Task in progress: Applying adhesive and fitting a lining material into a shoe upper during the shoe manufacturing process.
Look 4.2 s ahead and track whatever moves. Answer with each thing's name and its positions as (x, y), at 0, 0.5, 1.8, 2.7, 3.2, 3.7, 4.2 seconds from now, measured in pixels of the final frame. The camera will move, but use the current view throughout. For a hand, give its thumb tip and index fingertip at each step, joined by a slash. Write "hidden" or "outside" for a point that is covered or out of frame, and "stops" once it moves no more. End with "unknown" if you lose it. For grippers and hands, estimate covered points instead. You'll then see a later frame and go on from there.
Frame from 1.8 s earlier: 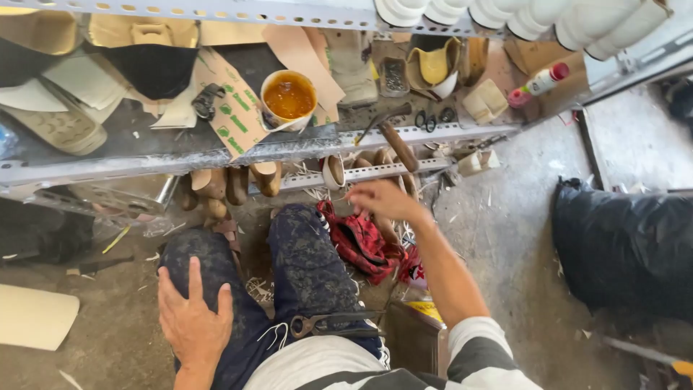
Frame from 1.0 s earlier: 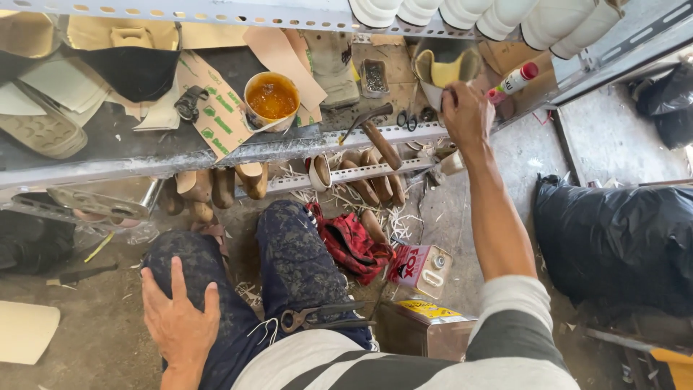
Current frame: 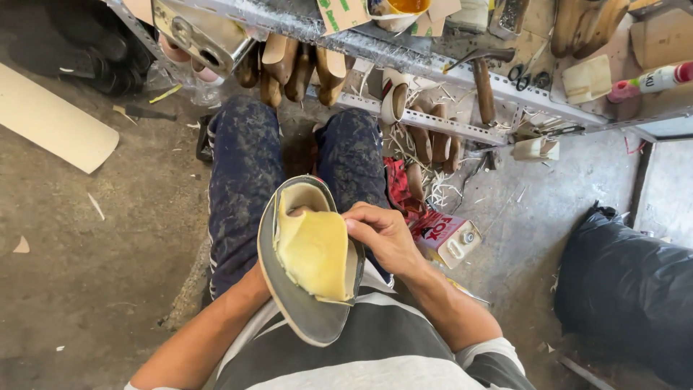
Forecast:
white shoe upper with grey inside and yellow lining: (310, 260) (285, 253) (280, 240) (303, 250) (314, 271) (299, 211) (282, 219)
left hand: (311, 224)/(308, 237) (272, 231)/(271, 239) (272, 236)/(270, 241) (299, 225)/(295, 228) (315, 242)/(303, 248) (221, 146)/(222, 151) outside
right hand: (345, 222)/(335, 225) (349, 210)/(343, 212) (334, 219)/(331, 201) (328, 209)/(326, 184) (335, 213)/(338, 196) (354, 208)/(354, 191) (332, 216)/(337, 196)

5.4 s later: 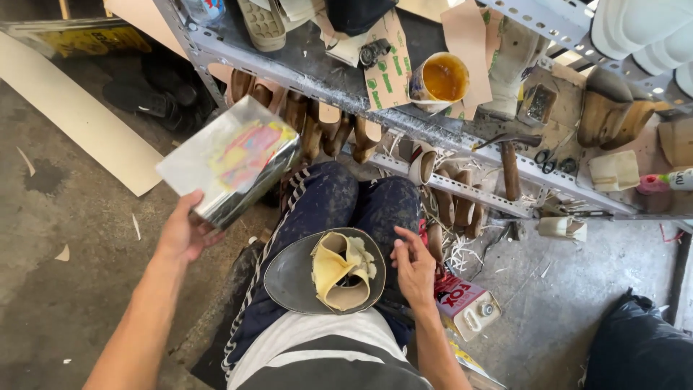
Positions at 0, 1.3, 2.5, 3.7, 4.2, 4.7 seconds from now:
shiny rectangular metal tin: (230, 160) (341, 197) (332, 189) (323, 197) (324, 193) (320, 191)
yellow and red plastic noodle wrapper: (245, 154) (339, 183) (352, 205) hidden hidden hidden
left hand: (200, 191)/(204, 198) (316, 181)/(321, 183) (324, 205)/(314, 189) unknown
right hand: (400, 242)/(395, 229) (402, 198)/(401, 183) (389, 192)/(388, 183) (392, 212)/(394, 186) (404, 221)/(407, 200) (332, 240)/(333, 231)

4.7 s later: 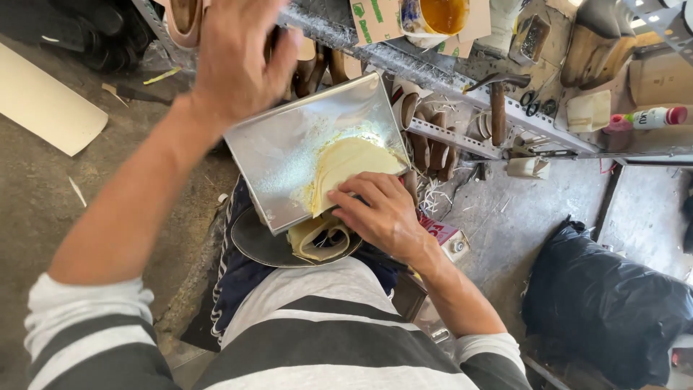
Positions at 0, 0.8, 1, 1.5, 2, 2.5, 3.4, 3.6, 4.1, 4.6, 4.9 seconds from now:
white shoe upper with grey inside and yellow lining: (301, 241) (301, 241) (301, 241) (303, 230) (292, 229) (290, 219) (319, 286) (302, 260) (270, 226) (245, 206) (236, 223)
shiny rectangular metal tin: (316, 149) (300, 149) (308, 151) (215, 130) (180, 153) (191, 158) stops
pale yellow half-moon heel stiffener: (352, 166) (511, 151) (395, 209) (399, 211) (392, 205) (395, 206) (402, 208) (403, 208) (380, 219) (339, 191) (280, 182)
left hand: (306, 65)/(311, 25) (307, 229)/(312, 203) (271, 196)/(208, 156) (160, 166)/(153, 137) (158, 175)/(140, 190) (198, 169)/(187, 166) (302, 223)/(303, 221) (305, 227)/(305, 224) (295, 222)/(289, 207) (247, 211)/(243, 197) (219, 220)/(218, 209)
right hand: (333, 205)/(334, 196) (536, 167)/(534, 161) (403, 232)/(403, 228) (352, 220)/(355, 200) (355, 213)/(349, 191) (365, 185)/(355, 167) (353, 223)/(349, 208) (350, 219)/(347, 203) (400, 213)/(404, 218) (347, 176)/(351, 161) (284, 162)/(285, 156)

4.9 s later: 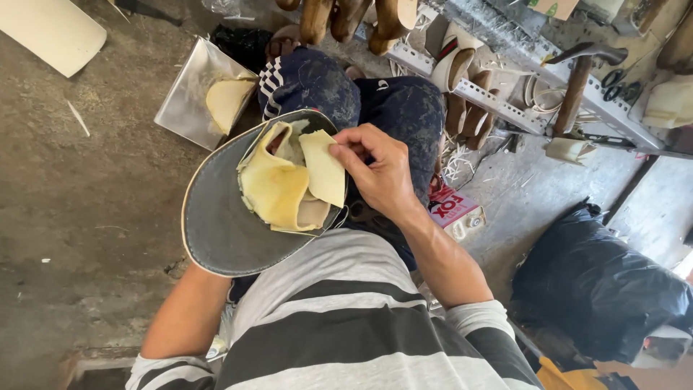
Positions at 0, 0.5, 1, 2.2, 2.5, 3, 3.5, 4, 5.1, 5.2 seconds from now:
white shoe upper with grey inside and yellow lining: (263, 195) (262, 198) (272, 185) (348, 299) (353, 287) (358, 300) (345, 296) (360, 288) (365, 279) (366, 279)
pale yellow half-moon heel stiffener: (323, 167) (313, 152) (318, 151) (373, 218) (376, 217) (375, 222) (367, 222) (377, 218) hidden hidden
left hand: (245, 189)/(243, 175) (244, 185)/(244, 171) (280, 186)/(281, 163) (325, 245)/(311, 231) (323, 242)/(312, 225) (344, 243)/(353, 213) (343, 239)/(343, 215) (353, 233)/(344, 202) (341, 220)/(346, 199) (339, 219)/(346, 201)
right hand: (330, 145)/(333, 138) (320, 136)/(323, 130) (322, 138)/(337, 103) (357, 228)/(355, 207) (360, 225)/(360, 196) (361, 229)/(367, 198) (359, 225)/(360, 211) (365, 231)/(381, 217) (348, 225)/(361, 207) (347, 224)/(358, 212)

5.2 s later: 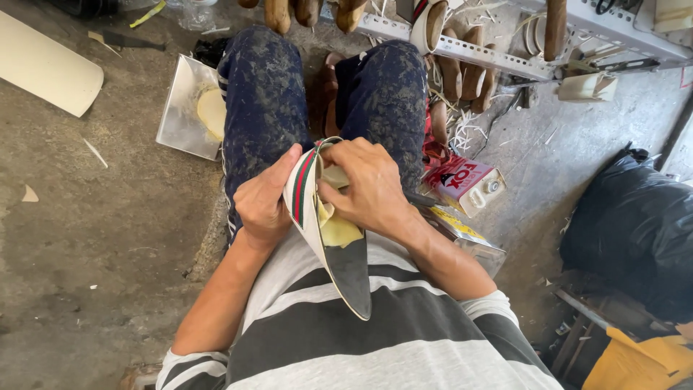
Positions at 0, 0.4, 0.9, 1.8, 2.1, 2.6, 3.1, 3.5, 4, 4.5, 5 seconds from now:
white shoe upper with grey inside and yellow lining: (328, 225) (328, 225) (311, 224) (284, 229) (285, 230) (291, 223) (290, 225) (314, 196) (284, 226) (312, 237) (289, 244)
left hand: (297, 173)/(300, 152) (300, 175)/(294, 153) (284, 168)/(273, 149) (284, 173)/(284, 173) (284, 178)/(288, 166) (278, 180)/(276, 178) (287, 176)/(288, 165) (290, 195)/(272, 148) (294, 192)/(282, 164) (294, 199)/(257, 164) (290, 187)/(273, 159)
right hand: (313, 181)/(322, 167) (308, 181)/(321, 164) (310, 188)/(310, 152) (310, 188)/(302, 175) (304, 181)/(308, 179) (320, 180)/(333, 182) (305, 173)/(310, 175) (313, 184)/(324, 179) (304, 188)/(313, 181) (306, 177)/(307, 173) (313, 186)/(314, 183)

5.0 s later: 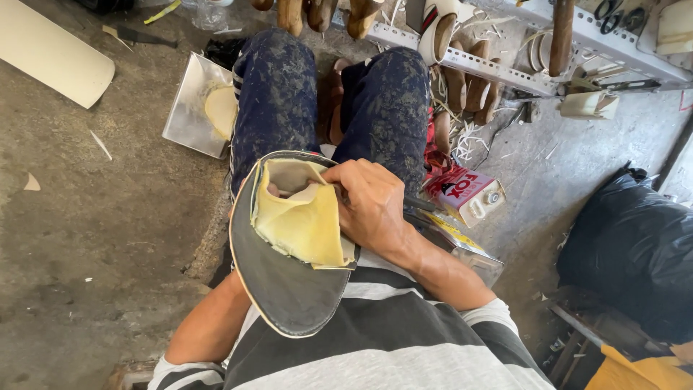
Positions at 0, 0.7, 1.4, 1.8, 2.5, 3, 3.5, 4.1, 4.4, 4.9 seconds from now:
white shoe upper with grey inside and yellow lining: (293, 241) (288, 266) (317, 241) (320, 254) (322, 256) (324, 266) (318, 224) (331, 239) (328, 241) (329, 254)
left hand: (296, 185)/(281, 157) (309, 194)/(292, 160) (301, 181)/(282, 163) (288, 183)/(280, 173) (287, 184)/(283, 176) (313, 191)/(303, 177) (303, 183)/(279, 155) (280, 185)/(292, 185) stops
right hand: (320, 184)/(322, 182) (308, 179)/(304, 167) (307, 189)/(308, 188) (318, 195)/(318, 190) (311, 180)/(317, 166) (315, 165)/(302, 147) (311, 172)/(318, 160) (315, 187)/(323, 183) (316, 195)/(331, 143) (337, 190)/(329, 189)

